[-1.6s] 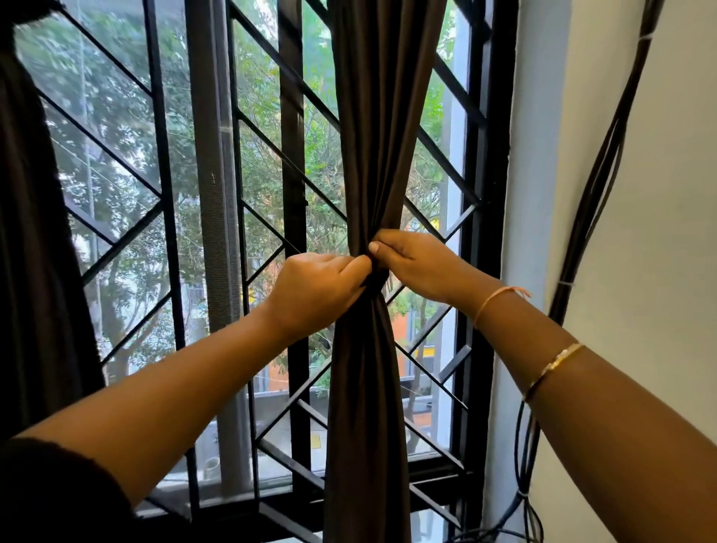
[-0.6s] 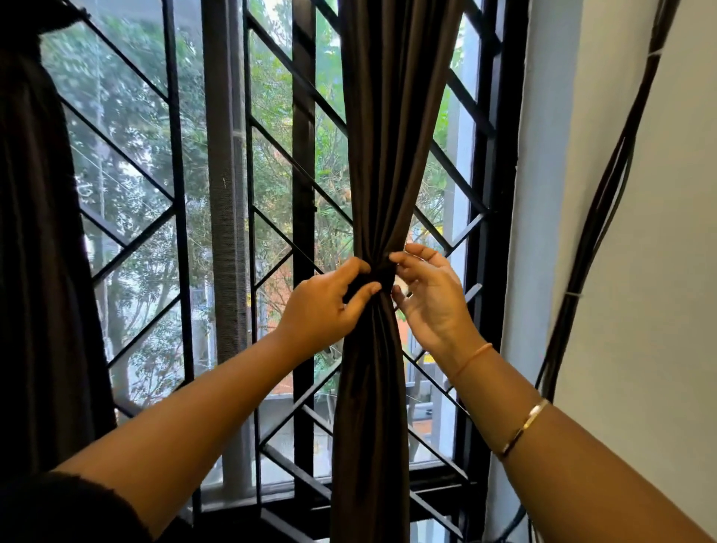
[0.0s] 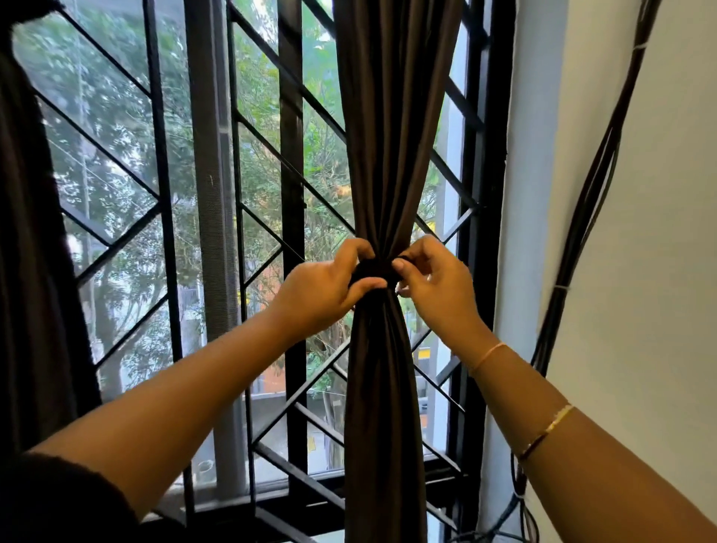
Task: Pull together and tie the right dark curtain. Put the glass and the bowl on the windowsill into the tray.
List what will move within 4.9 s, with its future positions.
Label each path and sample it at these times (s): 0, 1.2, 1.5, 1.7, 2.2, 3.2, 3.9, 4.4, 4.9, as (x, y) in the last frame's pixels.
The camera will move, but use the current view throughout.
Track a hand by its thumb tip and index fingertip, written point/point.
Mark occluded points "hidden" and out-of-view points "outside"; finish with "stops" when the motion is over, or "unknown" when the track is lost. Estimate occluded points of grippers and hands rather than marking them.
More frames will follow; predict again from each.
dark brown curtain: (381, 305) (393, 312) (391, 308) (395, 333) (369, 380) outside stops
dark curtain tie band: (378, 269) (396, 277) (396, 269) (390, 281) (390, 281) hidden hidden hidden hidden
dark brown curtain: (36, 257) (36, 257) (36, 257) (36, 257) (36, 257) outside outside outside (75, 485)
left hand: (387, 280)/(368, 245) (383, 283)/(369, 301) (376, 298)/(373, 301) (377, 319)/(379, 305) (340, 465)/(341, 445) outside outside outside outside
right hand: (396, 260)/(402, 266) (414, 267)/(422, 274) (397, 262)/(406, 263) (382, 284)/(390, 288) (346, 426)/(332, 391) outside outside outside outside

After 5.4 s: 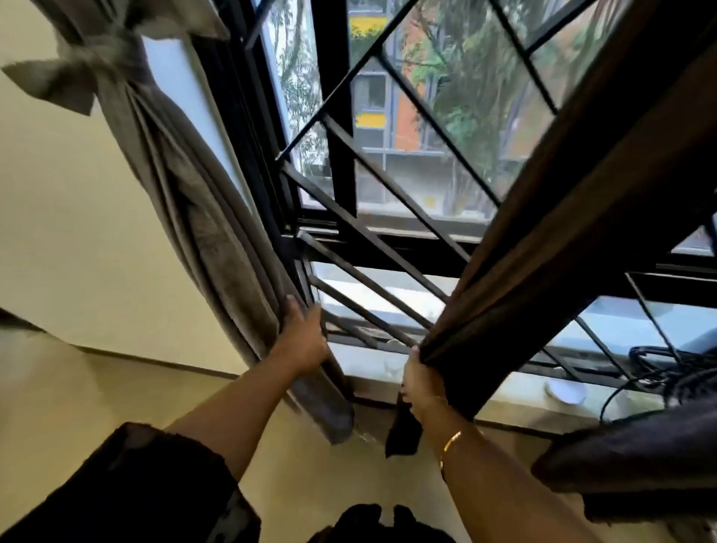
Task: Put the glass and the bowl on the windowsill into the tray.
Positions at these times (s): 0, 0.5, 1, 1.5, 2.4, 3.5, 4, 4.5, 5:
dark brown curtain: (571, 213) (528, 394) (564, 504) stops
grey curtain with bow: (207, 224) (147, 239) (213, 306) (234, 315) (219, 314) outside stops
clear drinking glass: (313, 345) (313, 345) (313, 345) (315, 345) (334, 368) outside outside outside outside
left hand: (319, 336)/(317, 297) (278, 333)/(259, 309) (311, 345)/(316, 326) (308, 339)/(318, 327) (313, 353)/(317, 328) outside outside outside outside
right hand: (412, 348)/(404, 367) (345, 370)/(340, 372) (314, 369)/(319, 349) (309, 355)/(316, 348) (324, 378)/(346, 349) outside outside outside outside

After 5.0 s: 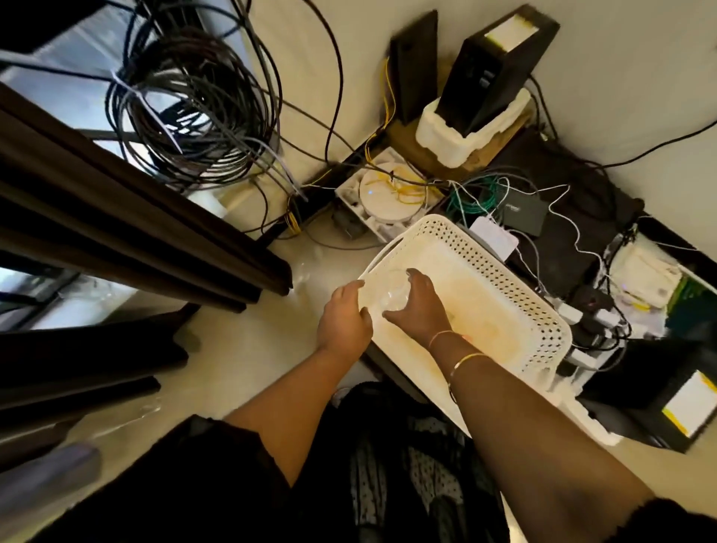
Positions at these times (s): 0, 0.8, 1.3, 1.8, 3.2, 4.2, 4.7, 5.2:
left hand: (363, 306)/(360, 279) (338, 309)/(340, 283) (42, 411)/(36, 370) outside outside outside outside outside
right hand: (381, 311)/(407, 269) (376, 294)/(392, 264) (76, 382)/(71, 331) outside outside outside outside outside

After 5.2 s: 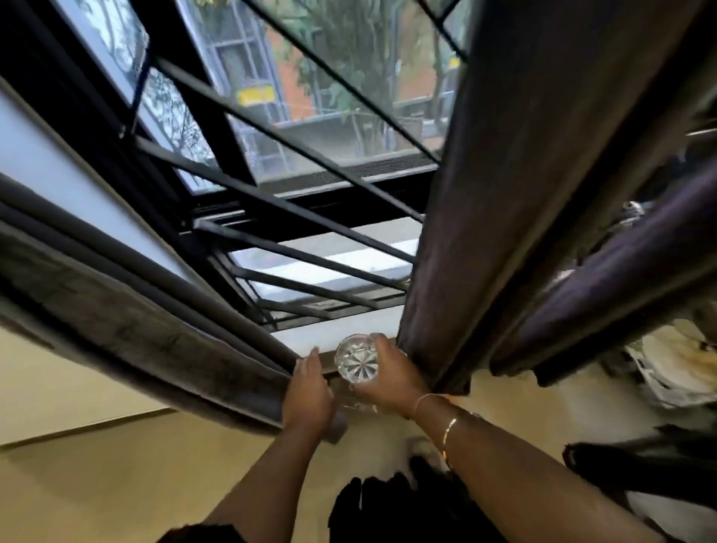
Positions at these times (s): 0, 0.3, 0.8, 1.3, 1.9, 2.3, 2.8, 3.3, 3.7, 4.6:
dark brown curtain: (527, 179) (527, 179) (527, 179) (527, 179) (527, 179) (527, 179) (527, 179) (527, 179) (527, 179) (324, 272)
clear drinking glass: (357, 358) (440, 387) outside outside outside outside outside stops
left hand: (320, 380)/(313, 344) (417, 403)/(412, 375) outside outside outside outside outside outside (662, 376)/(633, 341) (436, 316)/(430, 312)
right hand: (342, 385)/(362, 338) (422, 412)/(435, 363) outside outside outside outside outside outside outside/(711, 361) (493, 325)/(487, 312)

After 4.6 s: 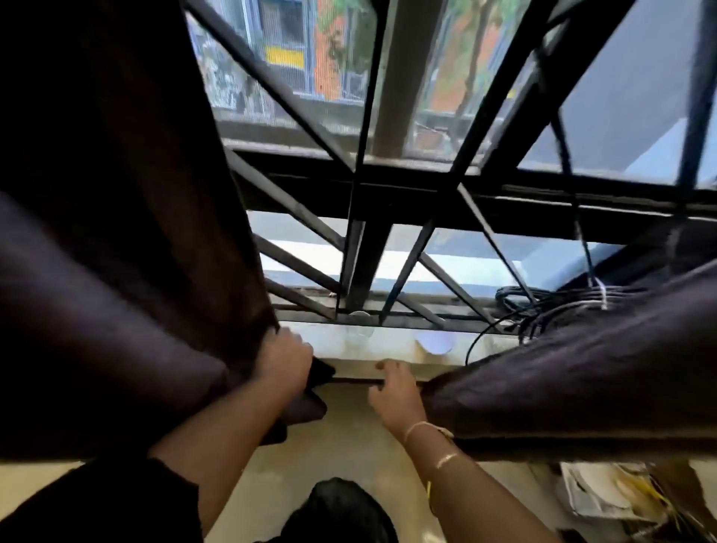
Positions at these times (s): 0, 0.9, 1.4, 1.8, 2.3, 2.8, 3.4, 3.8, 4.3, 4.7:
dark brown curtain: (129, 257) (315, 397) stops
clear drinking glass: (358, 327) (358, 324) (362, 342) (377, 378) (520, 530) outside outside outside outside hidden
left hand: (300, 355)/(300, 347) (311, 343)/(311, 309) (313, 359)/(310, 321) (342, 384)/(343, 345) (447, 518)/(457, 456) outside outside outside outside outside
right hand: (373, 384)/(375, 364) (342, 331)/(367, 319) (348, 351)/(372, 339) (356, 392)/(384, 369) (491, 536)/(515, 509) outside outside outside outside outside

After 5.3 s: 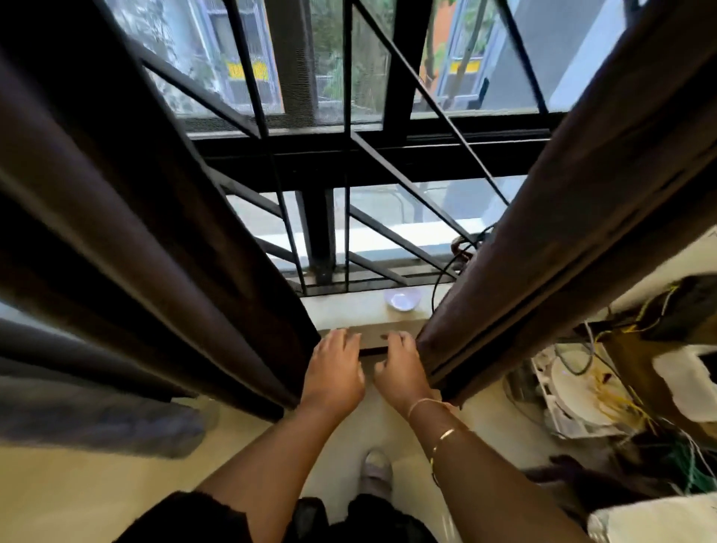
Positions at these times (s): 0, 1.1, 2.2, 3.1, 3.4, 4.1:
small white bowl: (403, 299) (402, 297) (383, 327) outside outside outside
left hand: (360, 355)/(359, 322) (363, 307)/(359, 298) (340, 326)/(342, 291) (471, 472)/(500, 416) outside outside
right hand: (382, 365)/(382, 337) (401, 316)/(404, 307) (376, 348)/(382, 349) outside outside outside

